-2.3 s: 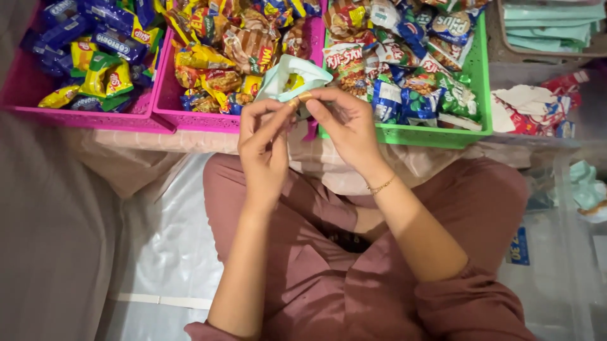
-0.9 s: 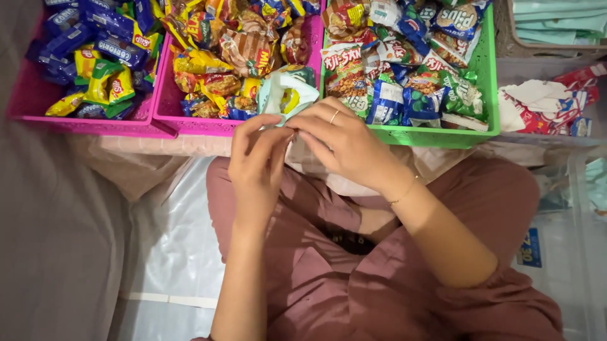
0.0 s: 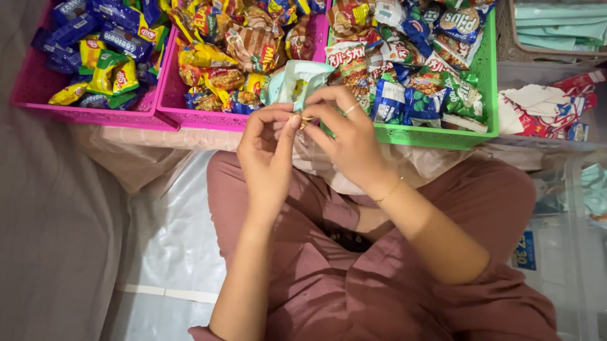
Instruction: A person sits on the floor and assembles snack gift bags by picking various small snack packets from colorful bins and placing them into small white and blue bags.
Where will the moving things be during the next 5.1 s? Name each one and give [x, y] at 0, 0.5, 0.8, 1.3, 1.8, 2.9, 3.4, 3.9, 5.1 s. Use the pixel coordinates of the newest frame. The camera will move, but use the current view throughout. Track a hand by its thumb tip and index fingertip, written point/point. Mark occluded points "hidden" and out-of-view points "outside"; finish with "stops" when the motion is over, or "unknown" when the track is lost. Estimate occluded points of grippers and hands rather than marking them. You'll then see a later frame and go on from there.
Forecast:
mint-blue gift bag with gold ribbon: [296, 85] [296, 89] [311, 88] [355, 169] outside outside outside outside outside
left hand: [295, 117]/[292, 117] [289, 118]/[285, 119] [294, 115]/[248, 95] [302, 194]/[314, 142] [322, 215]/[328, 178] [365, 219]/[367, 180] [386, 215]/[386, 176] [369, 216]/[367, 182] [475, 191]/[488, 146]
right hand: [302, 122]/[305, 115] [308, 120]/[315, 118] [326, 116]/[333, 114] [347, 189]/[409, 126] outside outside outside outside outside

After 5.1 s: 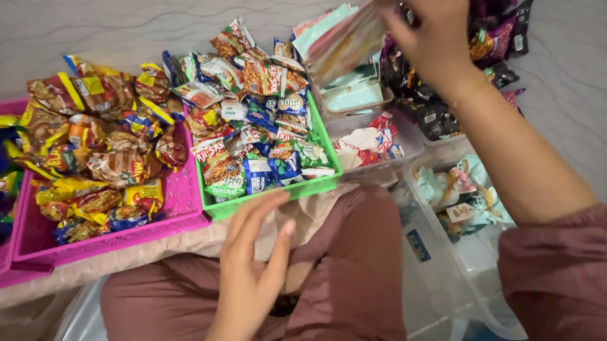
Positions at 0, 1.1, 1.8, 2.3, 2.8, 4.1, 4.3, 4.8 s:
pink and white gift bag with gold ribbon: [346, 43] [274, 191] [319, 104] [319, 80] [316, 84] [244, 134] [261, 152] [275, 166]
purple Twistko snack packet: hidden hidden outside outside [373, 44] [285, 163] [290, 169] [268, 178]
left hand: [292, 230]/[286, 197] [227, 170]/[240, 171] [284, 114]/[296, 90] [290, 94]/[300, 70] [297, 97]/[306, 69] [263, 176]/[258, 129] [279, 192]/[281, 145] [265, 205]/[270, 156]
right hand: [377, 26]/[374, 15] [329, 191]/[313, 194] [387, 91]/[382, 70] [429, 8]/outside [381, 112]/[398, 90] [307, 214]/[307, 162] [305, 235]/[286, 192] [291, 221]/[269, 199]

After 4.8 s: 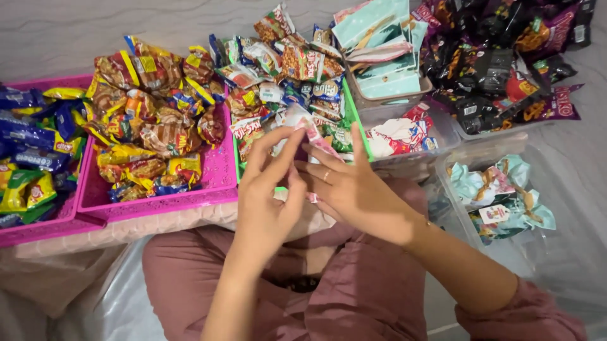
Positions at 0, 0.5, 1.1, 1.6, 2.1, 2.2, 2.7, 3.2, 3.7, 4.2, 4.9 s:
pink and white gift bag with gold ribbon: [308, 142] [289, 126] [303, 121] [305, 145] [283, 131] [281, 146] [197, 153] [152, 182] [132, 184] [138, 177] [154, 161]
purple Twistko snack packet: [302, 152] [290, 124] [295, 103] hidden hidden hidden hidden hidden hidden hidden hidden
white and green nut snack packet: [325, 110] [325, 110] [331, 86] [306, 113] [281, 153] [277, 160] [205, 179] [146, 194] [126, 184] [131, 184] hidden
brown and yellow snack packet: [171, 137] [171, 137] [171, 137] [171, 137] [171, 137] [171, 137] [171, 137] [171, 137] [171, 137] [150, 93] [148, 177]
left hand: [297, 178]/[305, 131] [263, 140]/[262, 97] [281, 128]/[279, 86] [291, 137]/[287, 92] [285, 165]/[285, 121] [267, 164]/[265, 119] [234, 208]/[230, 158] [139, 220]/[109, 184] [121, 219]/[96, 181] [134, 204]/[107, 170] [155, 204]/[106, 178]
right hand: [318, 199]/[300, 176] [347, 104]/[342, 94] [345, 92]/[342, 79] [327, 138]/[336, 116] [294, 159]/[280, 142] [304, 168]/[278, 149] [243, 207]/[225, 188] [181, 214]/[169, 209] [153, 134]/[145, 122] [170, 115]/[165, 84] [175, 197]/[157, 187]

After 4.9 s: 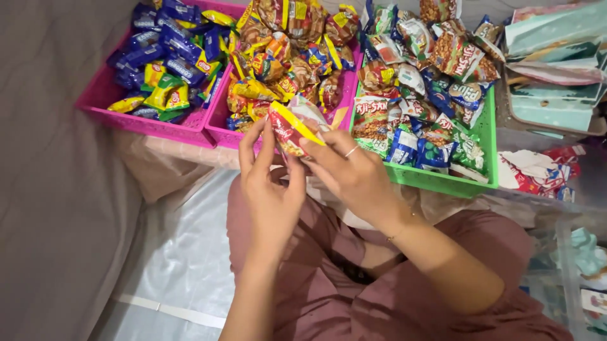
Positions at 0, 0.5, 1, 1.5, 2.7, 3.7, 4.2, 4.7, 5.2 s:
pink and white gift bag with gold ribbon: [305, 118] [307, 116] [314, 133] [304, 137] [66, 233] [155, 188] [301, 149] [359, 106] [336, 117]
brown and yellow snack packet: [294, 131] [311, 140] [307, 160] hidden [59, 231] [151, 189] hidden hidden hidden
yellow and green wafer packet: [176, 99] [176, 99] [176, 99] [176, 99] [176, 99] [199, 99] [292, 155] [333, 121] [320, 127]
left hand: [289, 157]/[264, 119] [312, 170]/[303, 128] [308, 171]/[293, 130] [312, 195]/[314, 152] [40, 260]/[10, 214] [136, 211]/[113, 165] [286, 197]/[292, 133] [336, 133]/[360, 77] [316, 138]/[322, 93]
right hand: [308, 158]/[301, 144] [326, 157]/[319, 152] [322, 182]/[314, 160] [331, 174]/[328, 173] [166, 138]/[154, 118] [207, 129]/[198, 114] [301, 192]/[296, 181] [343, 174]/[341, 138] [346, 139]/[332, 126]

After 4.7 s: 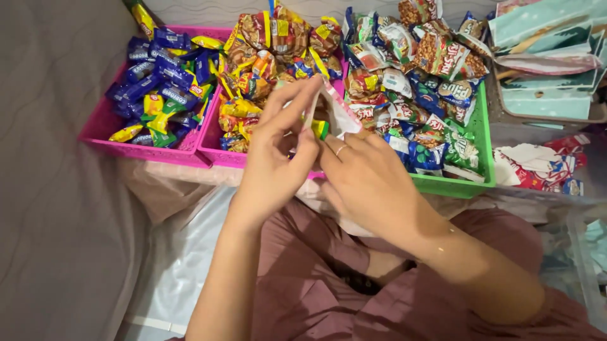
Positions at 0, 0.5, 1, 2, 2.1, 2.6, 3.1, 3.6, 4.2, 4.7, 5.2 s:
pink and white gift bag with gold ribbon: [330, 114] [318, 125] [323, 124] [314, 132] [316, 131] [323, 126] [315, 134] [321, 139] [319, 139] stops
yellow and green wafer packet: [321, 129] [312, 135] [314, 129] [307, 123] [308, 122] [317, 125] [310, 129] hidden hidden hidden hidden
left hand: [309, 141]/[323, 86] [300, 148]/[300, 104] [324, 160]/[326, 136] [294, 152]/[284, 137] [297, 163]/[298, 158] [330, 170]/[335, 162] [325, 143]/[341, 147] [335, 155]/[350, 149] [333, 170]/[342, 166] [330, 173]/[340, 164] [345, 190]/[332, 166]
right hand: [325, 181]/[319, 146] [332, 145]/[317, 134] [333, 151]/[332, 144] [335, 156]/[338, 159] [337, 156]/[339, 158] [337, 157]/[334, 165] [338, 194]/[335, 202] [353, 206]/[345, 219] [347, 210]/[341, 204] [340, 209]/[337, 203] [354, 195]/[356, 180]

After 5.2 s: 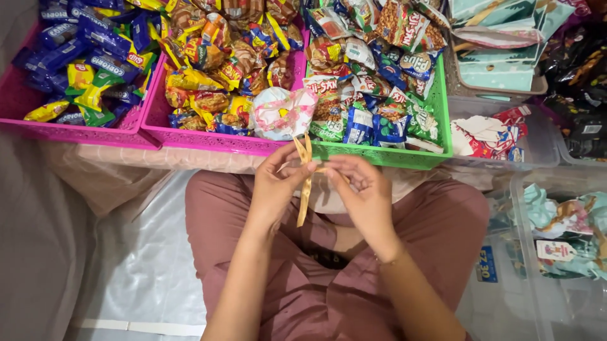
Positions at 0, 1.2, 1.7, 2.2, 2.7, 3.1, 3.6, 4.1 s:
red and white gift tag: hidden hidden hidden hidden hidden [499, 133] [499, 133] [518, 128]
left hand: [316, 167]/[301, 142] [302, 165]/[293, 153] [300, 162]/[290, 149] [283, 148]/[277, 141] [307, 154]/[306, 147] [310, 157]/[309, 153] [311, 158]/[308, 150] [309, 160]/[304, 154]
right hand: [327, 172]/[328, 157] [294, 148]/[303, 148] [306, 165]/[295, 154] [349, 138]/[349, 134] [337, 188]/[332, 179] [507, 134]/[509, 127] [507, 138]/[508, 135] [532, 123]/[538, 120]

